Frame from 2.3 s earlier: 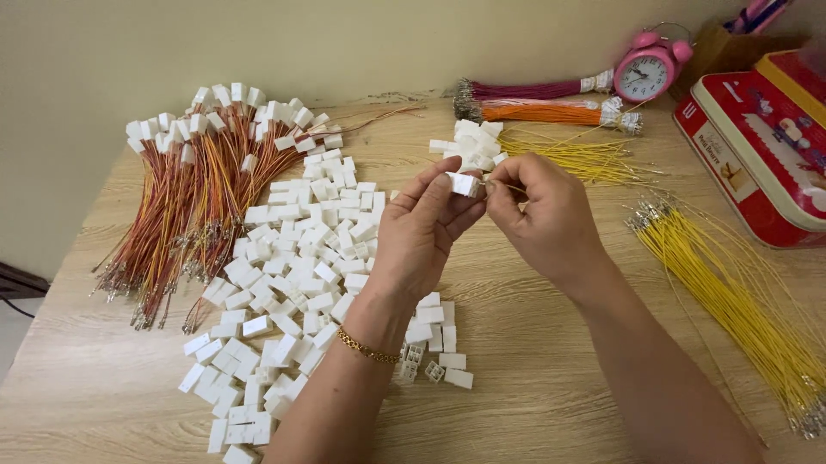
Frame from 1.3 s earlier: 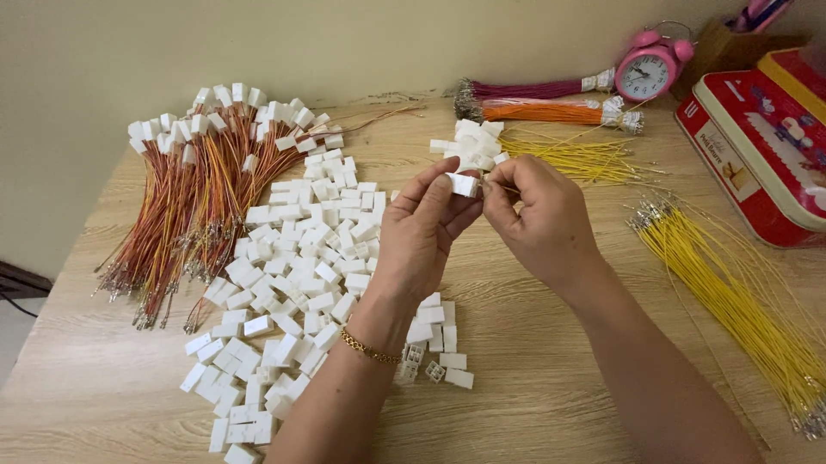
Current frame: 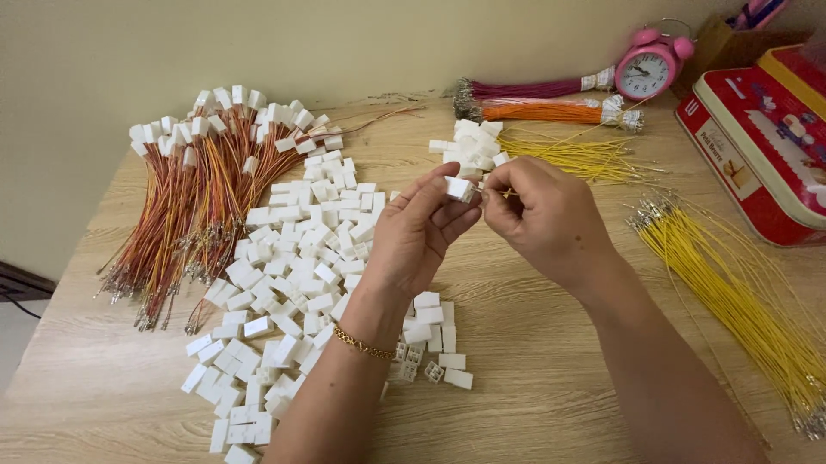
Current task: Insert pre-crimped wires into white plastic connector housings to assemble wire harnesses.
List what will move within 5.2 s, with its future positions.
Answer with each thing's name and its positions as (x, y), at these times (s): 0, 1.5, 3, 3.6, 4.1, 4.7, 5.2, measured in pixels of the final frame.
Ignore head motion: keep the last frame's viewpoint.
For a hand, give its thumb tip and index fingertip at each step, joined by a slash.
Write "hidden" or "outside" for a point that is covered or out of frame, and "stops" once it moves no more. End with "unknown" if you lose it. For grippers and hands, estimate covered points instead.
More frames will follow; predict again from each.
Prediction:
white connector housing: (458, 188) (456, 192) (455, 229) (459, 240) (456, 248) (447, 256) (469, 168)
yellow crimped wire: (508, 193) (503, 199) (494, 230) (502, 240) (494, 247) (488, 259) (530, 169)
left hand: (436, 184)/(450, 169) (436, 186)/(447, 170) (435, 225)/(446, 207) (439, 238)/(449, 217) (438, 245)/(448, 226) (429, 252)/(439, 235) (460, 169)/(465, 157)
right hand: (490, 187)/(494, 197) (483, 199)/(486, 200) (484, 233)/(483, 236) (484, 242)/(485, 245) (476, 246)/(479, 251) (471, 254)/(473, 260) (544, 180)/(539, 180)

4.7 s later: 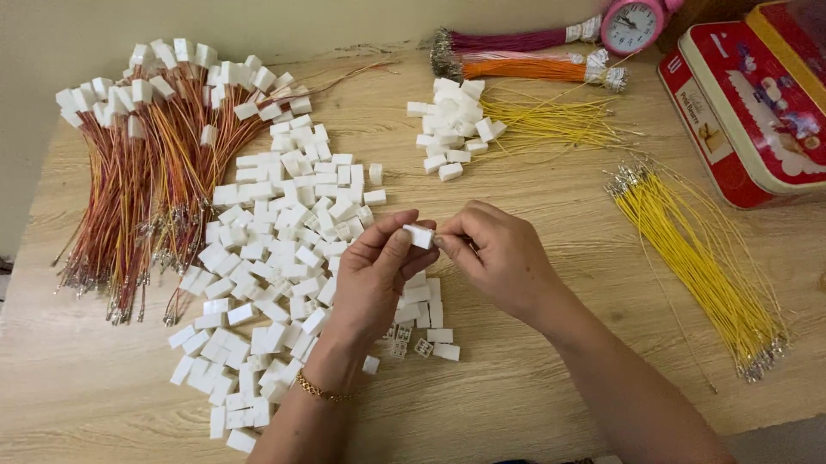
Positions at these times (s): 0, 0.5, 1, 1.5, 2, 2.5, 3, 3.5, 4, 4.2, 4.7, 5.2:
white connector housing: (419, 236) (441, 138) (432, 111) (452, 22) (449, 74) hidden hidden hidden hidden hidden hidden hidden
yellow crimped wire: (462, 242) (506, 137) (498, 123) outside (496, 99) hidden hidden hidden hidden hidden hidden hidden
white connector with yellow wire: hidden hidden hidden hidden hidden (497, 121) (500, 120) (501, 120) (460, 60) (458, 88) hidden hidden
white connector housing: (376, 174) (376, 174) (376, 174) (376, 174) (376, 174) (376, 174) (376, 174) (376, 174) (376, 174) (382, 172) (402, 168) (431, 161)
left hand: (401, 233)/(410, 212) (431, 139)/(436, 123) (419, 111)/(424, 99) (436, 22)/(443, 11) (450, 73)/(450, 58) (482, 141)/(484, 128) (484, 137)/(482, 128) (479, 134)/(483, 132) (464, 136)/(481, 128) (448, 127)/(449, 110) (378, 173)/(365, 165) (440, 171)/(442, 142)
right hand: (444, 237)/(446, 244) (521, 149)/(515, 147) (498, 140)/(504, 143) (590, 35)/(584, 25) (515, 120)/(511, 110) (522, 116)/(520, 109) (507, 131)/(503, 118) (516, 119)/(509, 102) (477, 71)/(473, 57) (469, 73)/(465, 63) (634, 213)/(633, 200) (657, 179)/(662, 175)

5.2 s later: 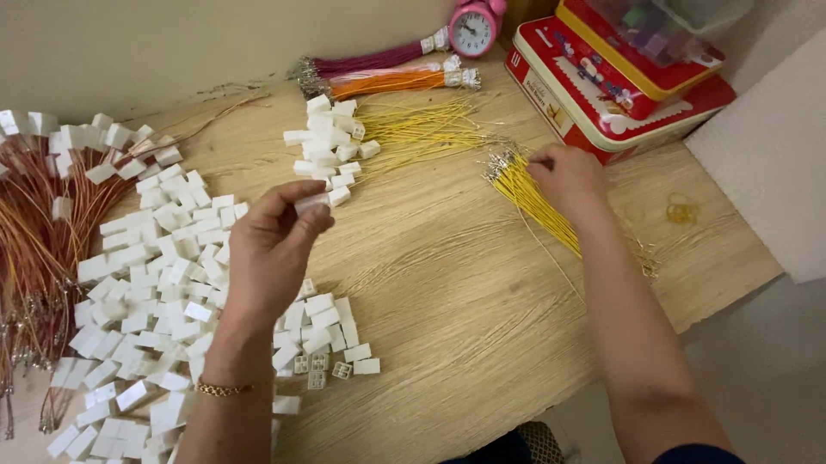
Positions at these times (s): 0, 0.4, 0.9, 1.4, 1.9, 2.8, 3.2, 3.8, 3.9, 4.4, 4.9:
white connector housing: (312, 202) (328, 196) (331, 193) (331, 190) (328, 191) (330, 200) (331, 203) (336, 205) (334, 204) (341, 210) (333, 209)
yellow crimped wire: hidden (494, 162) (494, 151) (444, 167) (343, 199) (346, 198) (352, 202) (357, 203) (358, 206) (364, 218) (359, 208)
left hand: (324, 210)/(320, 182) (305, 205)/(314, 176) (305, 205)/(311, 178) (303, 209)/(310, 180) (293, 211)/(300, 181) (283, 210)/(297, 186) (292, 215)/(296, 189) (302, 216)/(306, 191) (300, 216)/(305, 192) (308, 219)/(313, 196) (298, 216)/(303, 191)
right hand: (531, 171)/(535, 166) (497, 166)/(499, 161) (498, 156)/(503, 156) (554, 72)/(558, 72) (352, 203)/(344, 195) (347, 198)/(346, 200) (347, 201)/(350, 208) (351, 202)/(353, 214) (350, 203)/(349, 215) (338, 208)/(345, 219) (338, 212)/(338, 209)

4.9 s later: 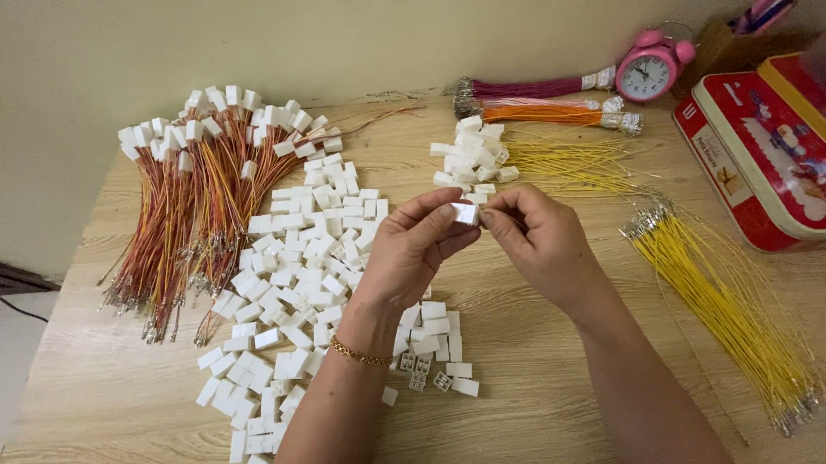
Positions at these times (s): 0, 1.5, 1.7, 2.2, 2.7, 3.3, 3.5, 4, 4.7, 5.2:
white connector housing: hidden hidden hidden (482, 204) (467, 197) (461, 200) (457, 197) (459, 201) (467, 206) (474, 211)
yellow crimped wire: hidden hidden hidden (657, 231) (674, 219) (555, 203) (506, 212) (501, 209) (510, 222) (513, 223)
left hand: (448, 211)/(455, 190) (408, 217)/(398, 211) (406, 224)/(397, 213) (482, 203)/(485, 185) (466, 198)/(467, 187) (441, 198)/(454, 174) (434, 196)/(448, 173) (440, 197)/(455, 189) (444, 200)/(459, 198) (455, 205)/(458, 206)
right hand: (489, 215)/(487, 213) (718, 178)/(720, 168) (717, 202)/(721, 196) (661, 239)/(672, 240) (679, 221)/(681, 221) (562, 209)/(560, 206) (509, 219)/(510, 217) (508, 209)/(506, 210) (515, 213)/(511, 221) (506, 211)/(504, 221)

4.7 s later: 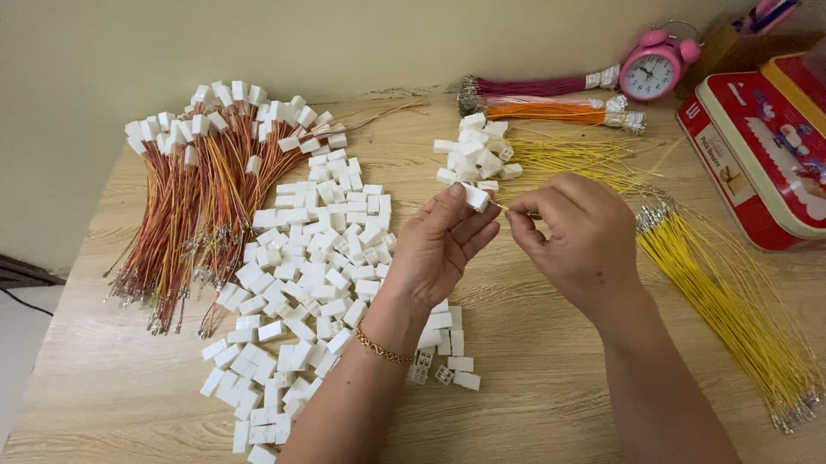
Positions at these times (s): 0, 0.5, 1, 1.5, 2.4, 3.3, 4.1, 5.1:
white connector housing: (475, 197) (481, 202) (480, 204) (483, 206) (476, 205) (485, 211) (479, 213) (477, 208)
left hand: (452, 191)/(467, 190) (463, 196)/(465, 198) (464, 198)/(466, 197) (467, 200)/(466, 195) (459, 197)/(463, 195) (469, 206)/(469, 201) stops
right hand: (524, 204)/(520, 211) (515, 201)/(513, 211) (506, 202)/(507, 215) (508, 206)/(510, 216) (508, 213)/(512, 216) (512, 205)/(516, 218) (499, 217)/(501, 220) (499, 212)/(498, 214)

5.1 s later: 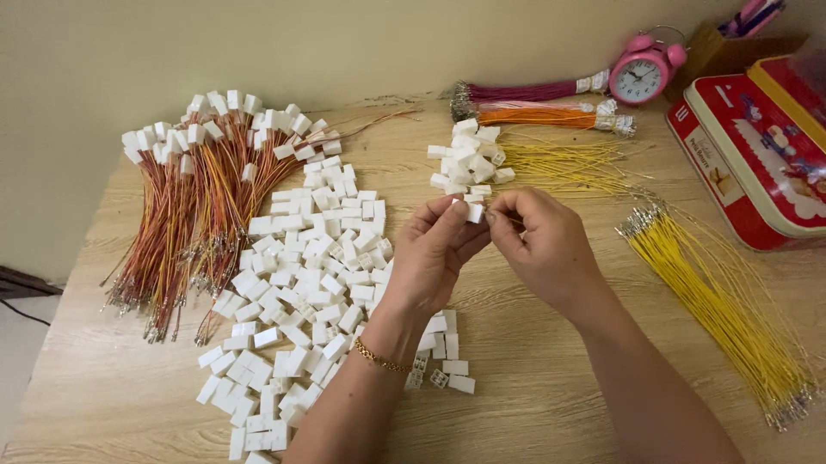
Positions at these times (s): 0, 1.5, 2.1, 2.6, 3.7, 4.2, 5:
white connector housing: (472, 211) (484, 219) (467, 134) hidden hidden hidden hidden
yellow crimped wire: (512, 219) (524, 226) (514, 129) hidden hidden hidden hidden
white connector housing: hidden hidden hidden hidden (429, 288) (435, 278) (470, 201)
yellow crimped wire: hidden hidden hidden hidden (663, 201) (639, 184) (543, 182)
left hand: (459, 209)/(458, 204) (470, 213)/(468, 205) (464, 135)/(453, 130) (420, 222)/(415, 216) (421, 292)/(429, 284) (434, 287)/(440, 269) (471, 222)/(471, 183)
right hand: (493, 215)/(492, 217) (501, 226)/(507, 226) (530, 126)/(534, 131) (609, 179)/(609, 170) (669, 215)/(671, 211) (643, 189)/(645, 189) (555, 198)/(553, 170)

